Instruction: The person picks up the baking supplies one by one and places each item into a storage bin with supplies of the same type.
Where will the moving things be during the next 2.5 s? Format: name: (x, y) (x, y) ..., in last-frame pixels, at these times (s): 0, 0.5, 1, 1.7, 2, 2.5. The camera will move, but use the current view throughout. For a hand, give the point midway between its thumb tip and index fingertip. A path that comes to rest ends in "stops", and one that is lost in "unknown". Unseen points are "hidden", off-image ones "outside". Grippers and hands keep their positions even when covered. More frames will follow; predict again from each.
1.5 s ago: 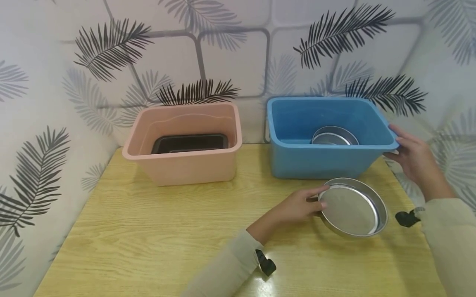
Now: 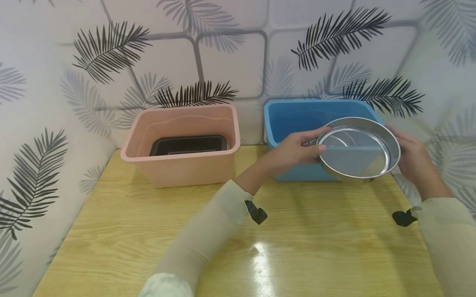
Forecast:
round metal flour sieve: (358, 148) (344, 124) (333, 119) (338, 130) (338, 132) (334, 136)
left hand: (322, 139) (315, 118) (309, 115) (319, 124) (323, 126) unknown

